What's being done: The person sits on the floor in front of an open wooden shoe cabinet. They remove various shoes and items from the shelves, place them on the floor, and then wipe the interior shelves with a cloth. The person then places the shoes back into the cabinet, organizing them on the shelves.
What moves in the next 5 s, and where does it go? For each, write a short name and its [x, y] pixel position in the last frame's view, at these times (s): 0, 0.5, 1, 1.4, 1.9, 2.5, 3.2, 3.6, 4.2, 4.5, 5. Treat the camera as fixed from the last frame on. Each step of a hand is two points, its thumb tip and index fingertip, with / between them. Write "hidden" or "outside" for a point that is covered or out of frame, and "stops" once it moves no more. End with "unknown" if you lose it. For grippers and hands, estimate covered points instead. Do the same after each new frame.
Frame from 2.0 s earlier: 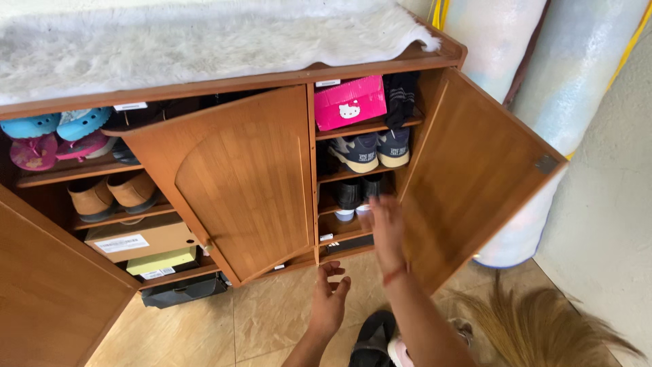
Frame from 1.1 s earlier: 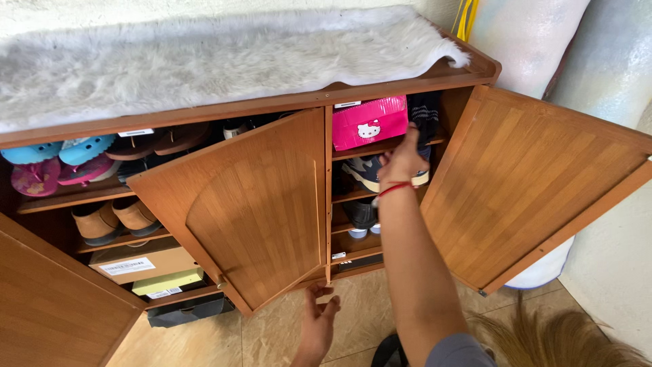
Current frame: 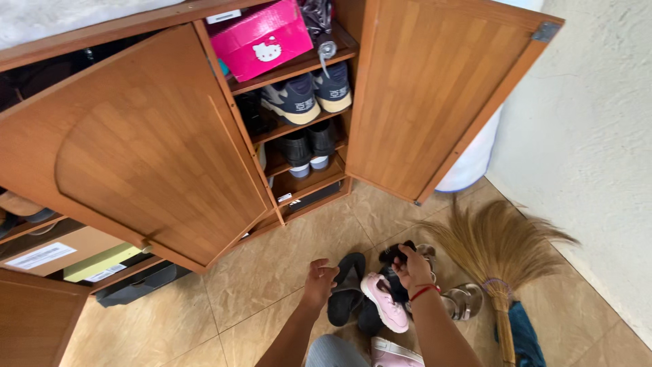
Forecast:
pink Hello Kitty shoebox: [262, 41] [262, 41] [274, 40] [293, 39] [302, 170] [302, 238] [302, 228] [300, 228] [292, 222] [299, 216] [299, 184]
black striped socks: [395, 255] hidden hidden hidden [375, 228] stops
pink Hello Kitty bag: hidden hidden hidden hidden [246, 30] [246, 30] [246, 30] [251, 45] [257, 63] [259, 70] [309, 69]
teal bottle: [223, 68] [223, 68] [223, 68] [223, 68] [223, 68] [223, 68] hidden hidden hidden [267, 47] [340, 78]
left hand: [336, 268]/[327, 261] [327, 236]/[316, 226] [281, 186]/[269, 177] [271, 197]/[264, 190] [281, 199]/[266, 191] [280, 253]/[274, 246] [283, 244]/[274, 238] [279, 246]/[269, 238] [280, 245]/[270, 234] [279, 242]/[267, 229] [283, 205]/[285, 200]
right hand: [400, 245]/[404, 250] [365, 200]/[365, 208] [267, 23]/[326, 59] [317, 23]/[352, 50] [354, 183]/[361, 178] [323, 42]/[323, 27] [259, 80]/[255, 66] [236, 51]/[265, 42] [229, 36]/[245, 27] [265, 37]/[267, 23] [340, 89]/[355, 75]

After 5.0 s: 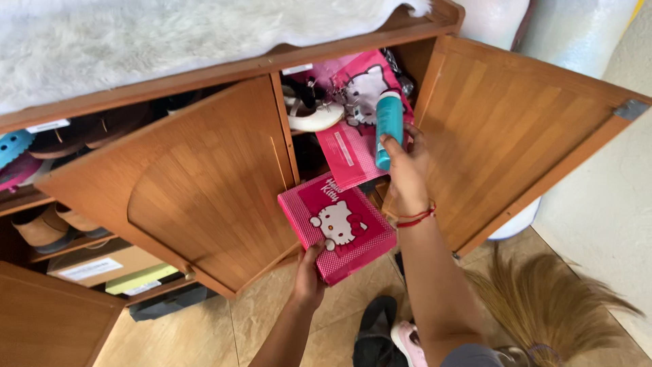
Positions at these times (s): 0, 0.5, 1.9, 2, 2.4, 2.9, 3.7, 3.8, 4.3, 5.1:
pink Hello Kitty shoebox: [336, 226] [335, 214] [345, 281] [336, 281] [318, 283] [302, 337] [291, 354] stops
pink Hello Kitty bag: [357, 117] [408, 151] [428, 278] [427, 277] stops
teal bottle: [388, 129] [442, 203] [435, 306] [427, 313] [433, 300] stops
white strap shoe with bow: [311, 115] [311, 115] [311, 115] [311, 115] [312, 129] [321, 189] [318, 302] [318, 331] [288, 358] [208, 230]
white strap shoe with bow: [180, 109] [180, 109] [180, 109] [180, 109] [180, 109] [180, 109] [180, 109] [180, 109] [180, 109] [231, 140]
wooden cabinet door with arched panel: [194, 186] [194, 186] [194, 186] [194, 186] [194, 186] [194, 186] [233, 190] [228, 199] [293, 203] [293, 203]
left hand: [318, 246]/[319, 239] [325, 236]/[331, 226] [332, 299]/[327, 288] [321, 301]/[317, 289] [307, 307]/[298, 292] [288, 349]/[280, 346] [239, 268]/[207, 261] [237, 265]/[214, 255] [253, 342]/[258, 325] [199, 247]/[194, 231]
right hand: [386, 138]/[401, 125] [442, 214]/[452, 201] [448, 296]/[463, 294] [426, 270]/[441, 265] [327, 159]/[319, 160] [339, 224]/[329, 216] [344, 281]/[340, 289] [338, 296]/[333, 303] [299, 308]/[295, 315] [223, 111]/[224, 91]

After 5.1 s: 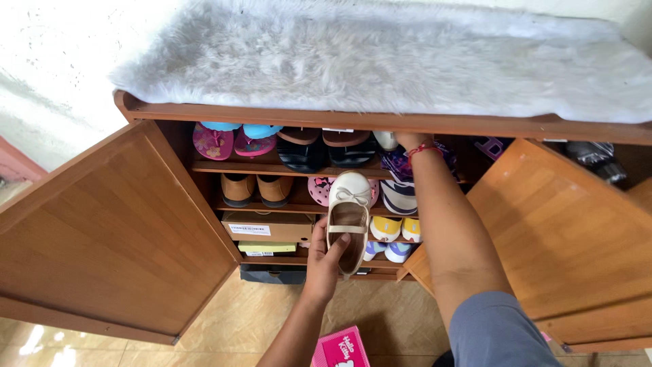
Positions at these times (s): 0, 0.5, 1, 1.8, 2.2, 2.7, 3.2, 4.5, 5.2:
pink Hello Kitty shoebox: [341, 351] [341, 351] [341, 351] [341, 351] [341, 351] [341, 351] [341, 351] [266, 346] [278, 339]
white strap shoe with bow: [347, 220] [352, 226] [340, 238] outside outside outside outside outside outside
white strap shoe with bow: [385, 140] [384, 154] [408, 163] [286, 363] outside outside outside outside outside
stack of purple letter cards: [407, 163] [403, 167] [445, 167] [445, 167] hidden hidden hidden hidden hidden
left hand: [345, 236]/[340, 218] [351, 241]/[346, 222] [342, 256]/[336, 236] outside outside outside outside outside/[274, 354] outside
right hand: [388, 108]/[395, 90] [413, 147]/[422, 138] [404, 182]/[408, 177] outside outside outside outside [278, 349]/[288, 329] [324, 324]/[325, 318]

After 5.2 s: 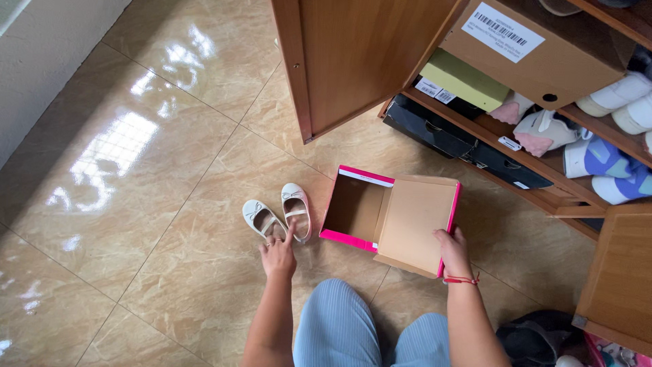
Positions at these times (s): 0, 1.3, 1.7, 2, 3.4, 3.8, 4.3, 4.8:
pink Hello Kitty shoebox: [387, 219] [384, 213] [383, 215] [381, 216] [298, 201] [292, 205] stops
white strap shoe with bow: [264, 222] [347, 195] [348, 190] [346, 191] hidden hidden hidden hidden
white strap shoe with bow: [296, 212] [367, 205] [368, 205] [364, 207] hidden hidden hidden hidden
left hand: [286, 251]/[291, 225] [348, 230]/[354, 223] [353, 228]/[360, 224] [342, 222]/[341, 211] [276, 224]/[264, 220] [340, 230]/[291, 214] outside outside
right hand: [436, 233]/[437, 228] [431, 237]/[431, 227] [430, 241]/[427, 230] [428, 241]/[427, 232] [322, 233]/[328, 216] [383, 225]/[386, 210] outside outside

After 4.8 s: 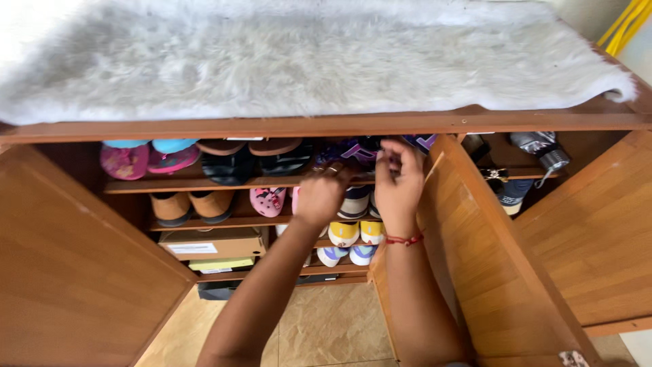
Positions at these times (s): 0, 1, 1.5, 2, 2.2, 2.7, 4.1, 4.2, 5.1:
stack of purple letter cards: [351, 157] [402, 216] [398, 230] [380, 338] outside [495, 360] [486, 343] stops
glossy black strap shoe: [392, 111] [392, 111] [392, 111] [392, 111] [392, 111] [392, 111] [362, 145] [365, 162] outside
wooden cabinet door with arched panel: [484, 260] [484, 260] [484, 260] [484, 260] [484, 260] [484, 260] [484, 260] [484, 260] [454, 269]
left hand: [340, 182]/[352, 171] [431, 124]/[420, 121] [384, 128]/[381, 121] [349, 308]/[347, 295] [381, 342]/[374, 318] [422, 349]/[409, 329] [373, 155]/[367, 146] [372, 183]/[363, 177] outside
right hand: [385, 159]/[388, 148] [403, 231]/[413, 209] [401, 243]/[407, 219] [409, 330]/[394, 318] outside/[408, 362] outside [384, 196]/[391, 180] [408, 218]/[414, 204] [464, 317]/[476, 303]

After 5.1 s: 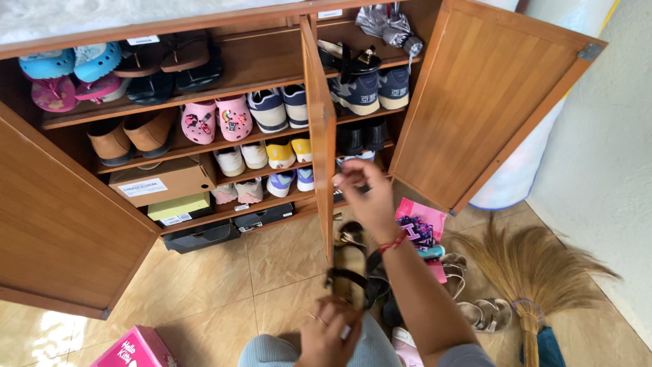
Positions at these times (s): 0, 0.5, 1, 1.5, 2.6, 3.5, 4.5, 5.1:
glossy black strap shoe: [348, 267] [344, 192] [345, 205] [335, 238] [333, 269] stops
glossy black strap shoe: [348, 59] [339, 69] [344, 71] [367, 219] [355, 263] stops
brown flip-flop: [140, 59] [140, 59] [140, 59] [140, 59] [140, 59] [130, 80] [137, 68] [217, 232]
brown flip-flop: [185, 52] [185, 52] [185, 52] [185, 52] [185, 52] [161, 72] [182, 70] [270, 218]
black sandal: [150, 89] [150, 89] [150, 89] [150, 89] [150, 89] [158, 105] [165, 90] [246, 241]
black sandal: [198, 76] [198, 76] [198, 76] [198, 76] [198, 76] [191, 96] hidden [276, 230]
blue clog: [97, 60] [97, 60] [97, 60] [97, 60] [97, 60] [97, 60] [118, 83] [193, 136]
wooden cabinet door with arched panel: [320, 138] [281, 129] [281, 129] [281, 129] [280, 153] [350, 121] stops
left hand: [358, 310]/[353, 308] [350, 223]/[348, 219] [346, 227]/[343, 222] [343, 258]/[338, 255] [312, 280]/[298, 262] [167, 122]/[160, 80] [167, 116]/[167, 93] [238, 265]/[245, 245]
right hand: [342, 175]/[348, 163] [338, 101]/[344, 72] [340, 88]/[340, 79] [381, 230]/[376, 225] [325, 318]/[323, 315] [198, 115]/[188, 67] [242, 115]/[224, 98] [313, 246]/[305, 231]

